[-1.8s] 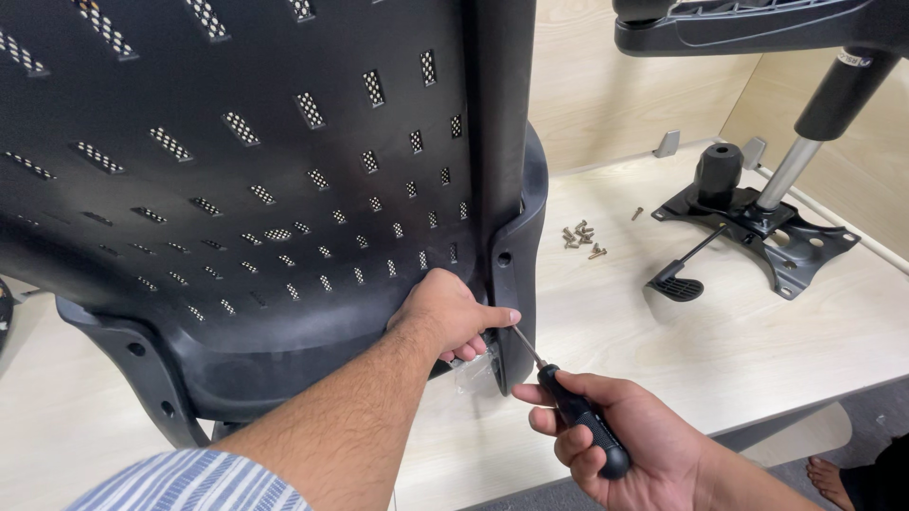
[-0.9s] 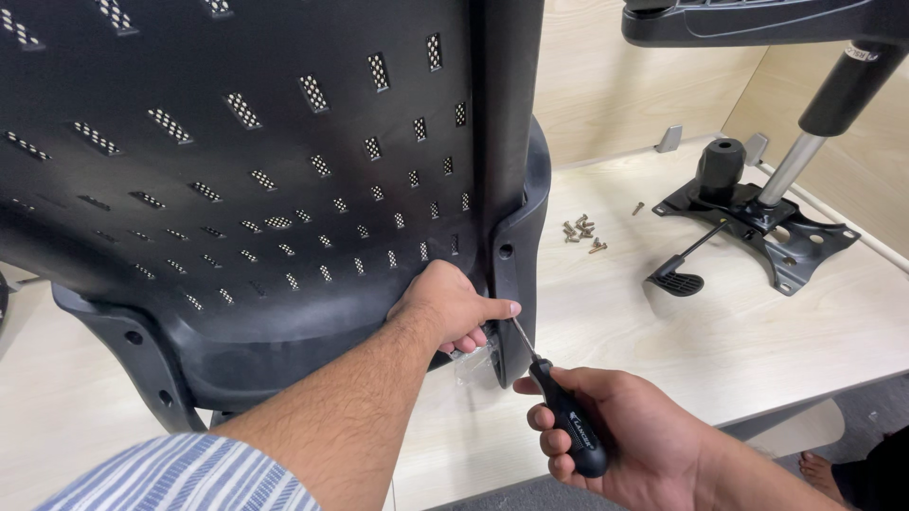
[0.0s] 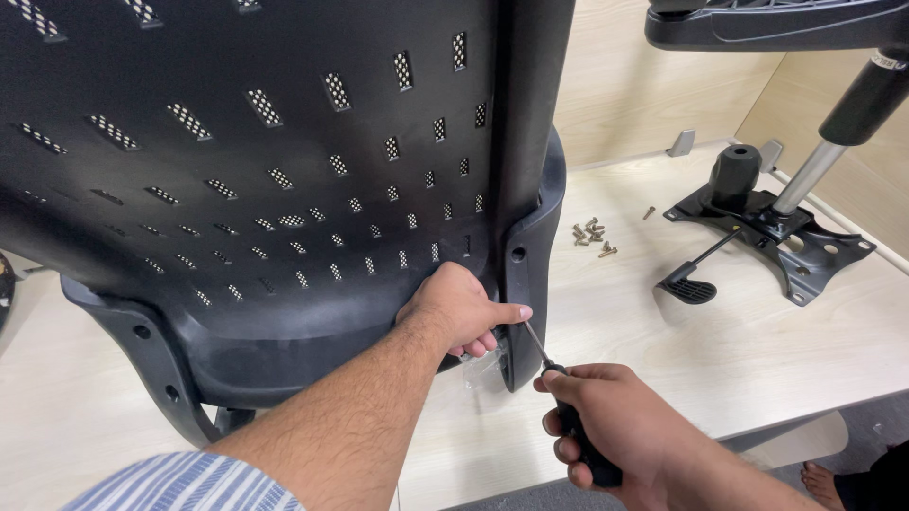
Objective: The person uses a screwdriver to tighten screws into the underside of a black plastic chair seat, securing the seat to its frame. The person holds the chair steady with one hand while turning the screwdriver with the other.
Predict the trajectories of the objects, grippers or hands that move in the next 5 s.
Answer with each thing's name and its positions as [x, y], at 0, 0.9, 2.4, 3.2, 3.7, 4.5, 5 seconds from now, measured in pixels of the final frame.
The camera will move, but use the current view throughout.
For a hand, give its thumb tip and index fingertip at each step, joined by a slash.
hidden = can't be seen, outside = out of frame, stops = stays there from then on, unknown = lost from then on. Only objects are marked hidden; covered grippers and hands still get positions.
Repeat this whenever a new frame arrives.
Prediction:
black-handled screwdriver: [571, 412] [584, 397] [593, 391] [596, 400] [585, 402] [584, 375] [581, 381]
right hand: [550, 381]/[542, 397] [569, 359]/[534, 379] [580, 361]/[551, 378] [587, 375]/[565, 366] [563, 382]/[544, 404] [560, 383]/[573, 380] [578, 404]/[582, 379]

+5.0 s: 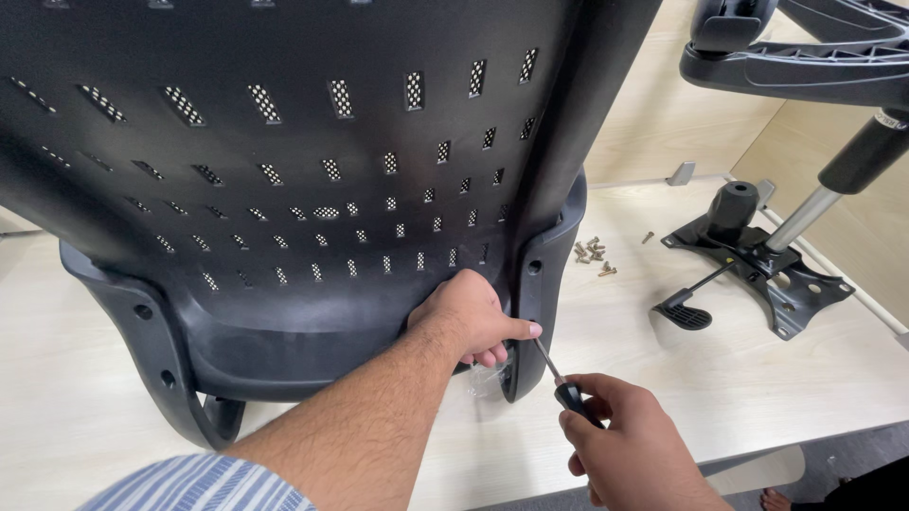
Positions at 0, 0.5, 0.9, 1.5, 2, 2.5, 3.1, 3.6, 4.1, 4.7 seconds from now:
black-handled screwdriver: [575, 405] [602, 414] [597, 414] [574, 426] [589, 411] [587, 415] [587, 409] [584, 427] [596, 414] [601, 418]
right hand: [572, 428]/[575, 403] [605, 381]/[572, 380] [589, 387]/[552, 399] [562, 397]/[541, 410] [578, 381]/[541, 395] [572, 377]/[554, 406] [580, 383]/[551, 390] [572, 400]/[566, 400] [573, 372]/[554, 395] [589, 389]/[580, 415]

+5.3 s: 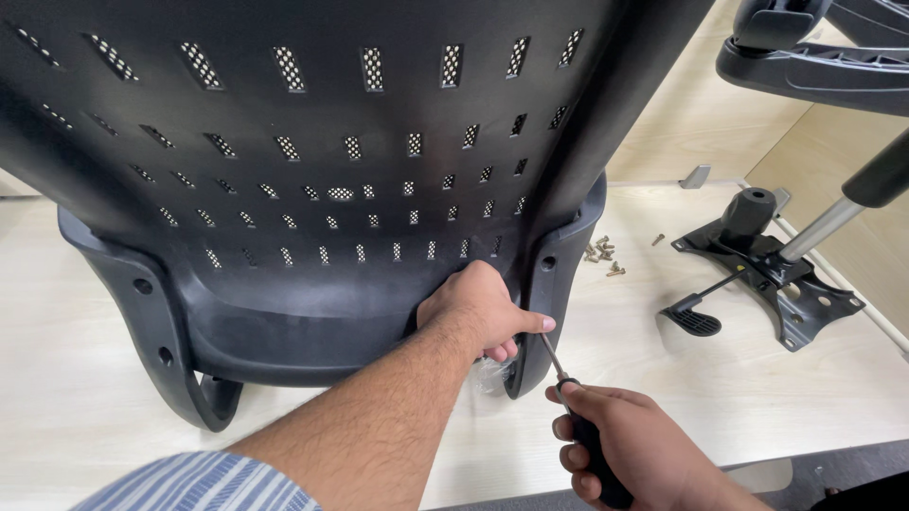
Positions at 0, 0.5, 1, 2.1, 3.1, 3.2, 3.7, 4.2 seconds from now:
black-handled screwdriver: [587, 427] [606, 415] [596, 422] [586, 418] [595, 419] [590, 420] [577, 427] [605, 427]
right hand: [566, 381]/[549, 400] [619, 396]/[580, 393] [591, 395]/[561, 414] [570, 389]/[561, 414] [585, 391]/[552, 392] [582, 395]/[551, 399] [561, 397]/[558, 412] [592, 384]/[539, 394]

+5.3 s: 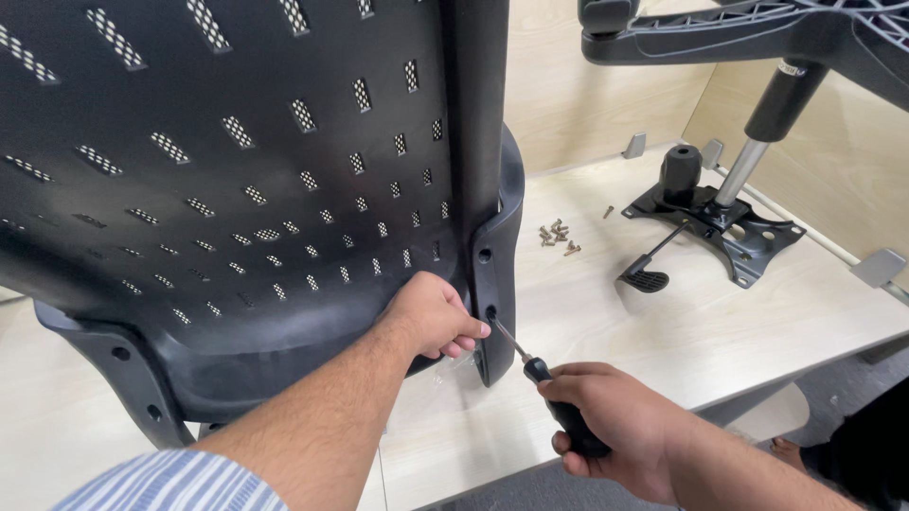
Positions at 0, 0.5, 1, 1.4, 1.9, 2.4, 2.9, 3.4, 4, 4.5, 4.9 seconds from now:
black-handled screwdriver: [555, 397] [546, 385] [541, 400] [539, 412] [544, 414] [527, 411] [521, 405] [530, 404] [534, 396] stops
left hand: [485, 330]/[466, 331] [419, 365]/[395, 376] [434, 337]/[432, 323] [455, 354]/[456, 316] [481, 349]/[471, 322] [477, 351]/[470, 323] [473, 351]/[473, 316] [469, 335]/[473, 317] [475, 315]/[461, 324] stops
right hand: [546, 388]/[540, 392] [551, 368]/[536, 393] [547, 380]/[519, 398] [551, 393]/[534, 413] [551, 390]/[534, 411] [533, 396]/[520, 392] [512, 378]/[498, 406] [532, 381]/[499, 395] [516, 376]/[523, 400] [529, 359]/[512, 369] [510, 365]/[507, 388]

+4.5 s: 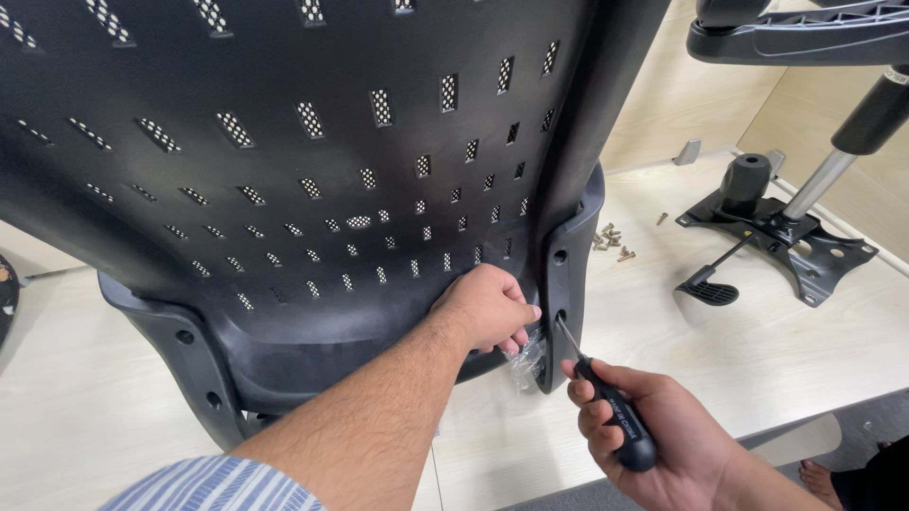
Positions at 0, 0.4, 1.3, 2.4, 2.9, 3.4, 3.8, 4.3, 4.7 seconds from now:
black-handled screwdriver: [605, 400] [602, 405] [611, 404] [618, 403] [627, 393] stops
right hand: [601, 366]/[581, 376] [582, 372]/[576, 397] [591, 380]/[586, 376] [592, 366]/[589, 390] [634, 374]/[612, 385] [646, 373]/[614, 383] [615, 365]/[592, 381] [627, 366]/[620, 390] [605, 361]/[597, 390]

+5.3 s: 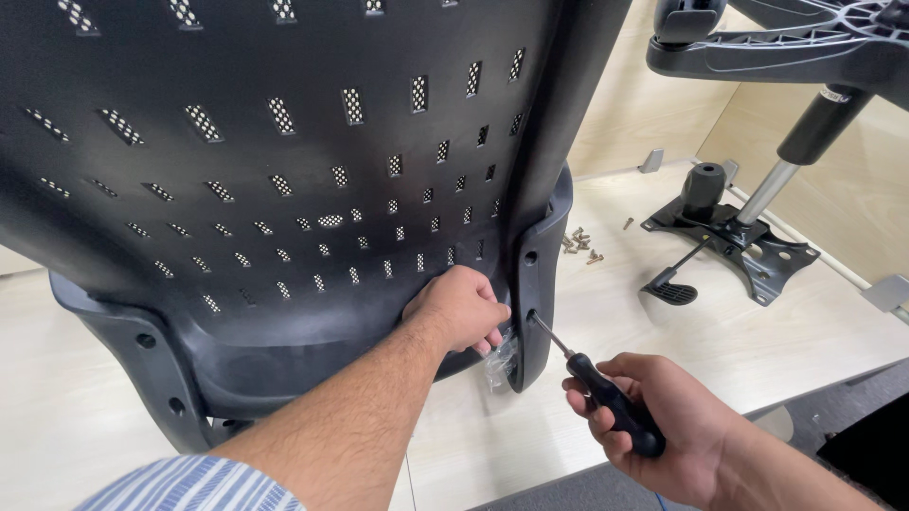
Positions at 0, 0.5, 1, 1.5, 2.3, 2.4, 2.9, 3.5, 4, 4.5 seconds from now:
black-handled screwdriver: [601, 390] [581, 394] [592, 392] [585, 374] [581, 370] [580, 372] [592, 391] [602, 393] [593, 389] [581, 400]
right hand: [603, 371]/[578, 389] [567, 378]/[572, 406] [580, 363]/[568, 385] [576, 380]/[582, 389] [573, 386]/[579, 389] [572, 387]/[578, 393] [594, 380]/[578, 387] [589, 392]/[570, 358] [588, 366]/[559, 385] [562, 374]/[563, 400]

